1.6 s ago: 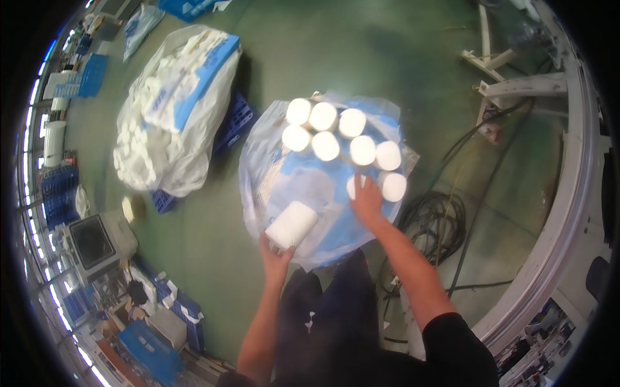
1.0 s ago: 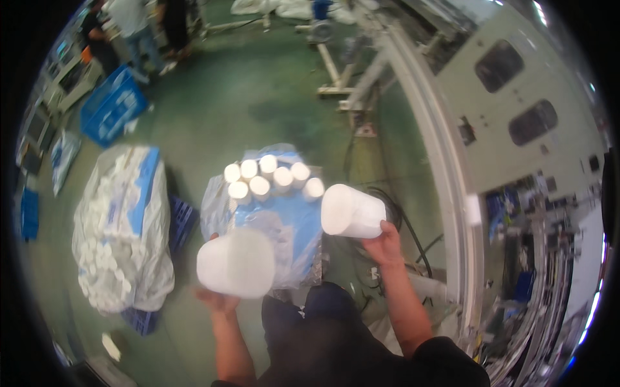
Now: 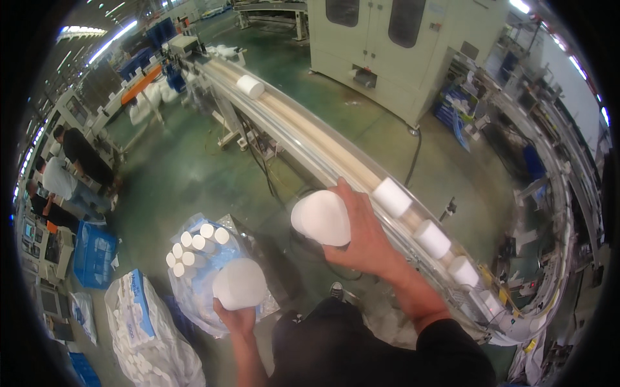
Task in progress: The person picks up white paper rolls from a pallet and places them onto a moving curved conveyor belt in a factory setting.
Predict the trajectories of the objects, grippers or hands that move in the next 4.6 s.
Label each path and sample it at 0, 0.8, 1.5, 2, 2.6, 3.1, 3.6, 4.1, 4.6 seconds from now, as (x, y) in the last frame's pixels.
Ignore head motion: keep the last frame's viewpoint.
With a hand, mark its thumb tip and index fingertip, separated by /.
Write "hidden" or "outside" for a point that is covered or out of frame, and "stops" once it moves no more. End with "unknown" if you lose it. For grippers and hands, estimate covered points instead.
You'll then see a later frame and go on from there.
white paper roll: (239, 283) (268, 232) (247, 227) (231, 207) (250, 242) (273, 244) (259, 252) (263, 253) (261, 257)
white paper roll: (322, 218) (368, 210) (347, 224) (351, 228) (364, 240) (431, 234) (416, 230) (453, 229) (441, 222)
left hand: (213, 299)/(223, 275) (260, 262)/(216, 211) (222, 243)/(215, 208) (228, 235)/(196, 195) (251, 259)/(220, 220) (271, 262)/(242, 221) (259, 267)/(231, 231) (265, 267)/(236, 231) (261, 271)/(233, 237)
right hand: (330, 241)/(342, 180) (383, 238)/(416, 188) (365, 248)/(396, 202) (365, 248)/(396, 208) (380, 256)/(404, 234) (436, 242)/(450, 244) (428, 243)/(433, 236) (458, 247)/(460, 238) (445, 238)/(448, 231)

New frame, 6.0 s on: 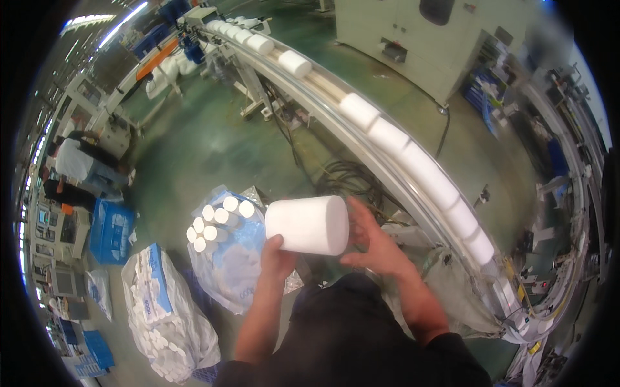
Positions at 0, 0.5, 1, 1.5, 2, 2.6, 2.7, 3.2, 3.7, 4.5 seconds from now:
white paper roll: (307, 225) (314, 218) (353, 234) (482, 229) (450, 202) hidden hidden hidden hidden hidden
white paper roll: (213, 233) (213, 233) (213, 233) (213, 233) (213, 233) (213, 233) (213, 233) (222, 231) (228, 244) (276, 247)
white paper roll: (247, 210) (247, 210) (247, 210) (247, 210) (247, 210) (247, 210) (247, 210) (248, 221) (246, 227) (340, 225)
left hand: (279, 237)/(287, 204) (291, 220)/(332, 211) (346, 247)/(338, 212) (330, 246)/(323, 228) (320, 275)/(307, 265) (246, 268)/(229, 266) (234, 255)/(216, 253) (230, 234)/(215, 227) (229, 249)/(216, 249) (260, 263)/(253, 251)
right hand: (341, 258)/(350, 198) (348, 260)/(357, 207) (381, 255)/(394, 225) (484, 243)/(496, 244) (467, 213)/(477, 207) (280, 234)/(285, 210) (266, 223)/(270, 200) (259, 226)/(246, 211) (254, 227)/(256, 211) (366, 223)/(356, 187)

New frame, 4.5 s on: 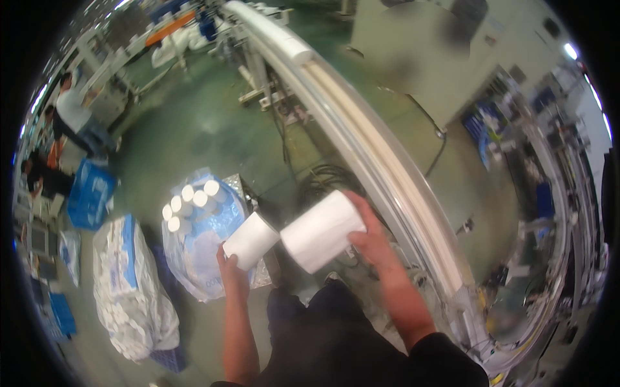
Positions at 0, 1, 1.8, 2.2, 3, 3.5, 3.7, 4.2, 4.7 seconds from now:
white paper roll: (251, 242) (309, 240) (350, 230) (382, 260) (373, 251) (429, 224) (429, 219) (360, 150) hidden
white paper roll: (323, 231) (401, 246) (401, 247) (419, 240) (417, 209) (368, 132) (368, 132) (368, 132) hidden
left hand: (233, 256)/(227, 242) (268, 245)/(288, 217) (333, 263)/(332, 233) (341, 287)/(369, 304) (343, 279)/(331, 223) (342, 265)/(329, 228) (310, 271)/(294, 253) (221, 260)/(206, 261) (189, 222)/(172, 226)
right hand: (350, 234)/(345, 196) (404, 267)/(442, 223) (409, 264)/(439, 228) (427, 252)/(454, 231) (423, 242)/(436, 231) (437, 236)/(438, 228) (443, 224)/(443, 221) (294, 227)/(299, 209) (205, 207)/(202, 184)

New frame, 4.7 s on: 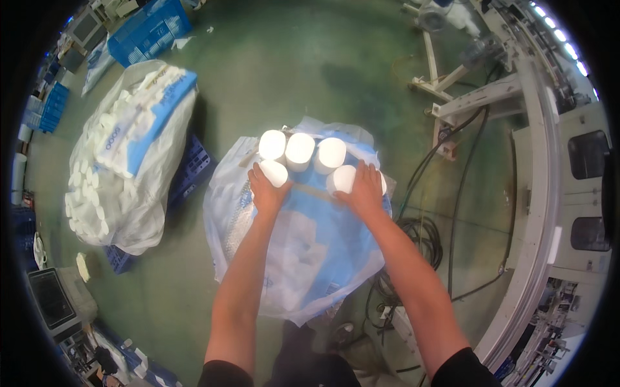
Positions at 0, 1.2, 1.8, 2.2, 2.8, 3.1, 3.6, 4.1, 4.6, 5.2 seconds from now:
white paper roll: (272, 174) outside outside outside outside outside hidden hidden outside hidden
white paper roll: (343, 180) outside outside outside hidden hidden outside outside outside outside
left hand: (289, 185)/(257, 165) (473, 386)/(482, 356) outside outside outside outside outside unknown
right hand: (338, 194)/(363, 162) outside outside outside unknown

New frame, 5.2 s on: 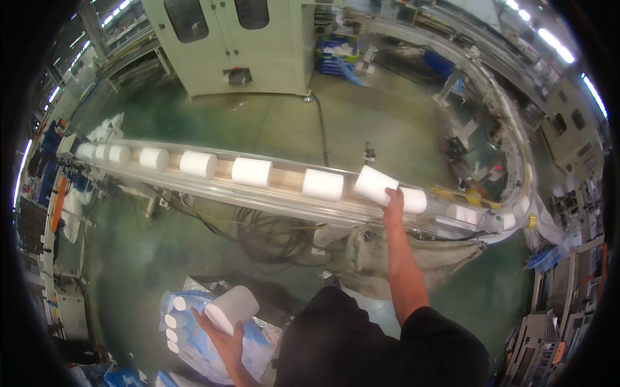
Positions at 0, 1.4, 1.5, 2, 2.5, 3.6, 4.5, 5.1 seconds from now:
white paper roll: hidden (357, 232) (370, 221) (391, 207) (402, 202) (426, 189) (305, 200) hidden
right hand: (391, 189)/(395, 186) (372, 240)/(367, 225) (382, 232)/(379, 219) (402, 221)/(401, 210) (412, 216)/(411, 204) (435, 200)/(438, 188) (300, 259)/(294, 246) (204, 307)/(192, 291)

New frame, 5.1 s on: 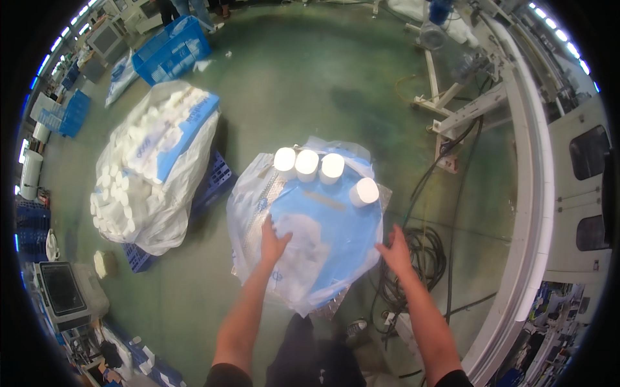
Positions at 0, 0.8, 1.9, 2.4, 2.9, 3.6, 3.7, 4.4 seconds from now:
white paper roll: (285, 162) (272, 209) (431, 362) (439, 370) outside outside outside outside
white paper roll: (364, 193) (348, 221) outside hidden outside outside outside outside
left hand: (290, 235)/(269, 215) (270, 223)/(248, 202) (408, 374)/(406, 341) (421, 381)/(424, 347) outside/(488, 379) outside outside outside
right hand: (377, 246)/(397, 225) (356, 233)/(369, 211) outside unknown

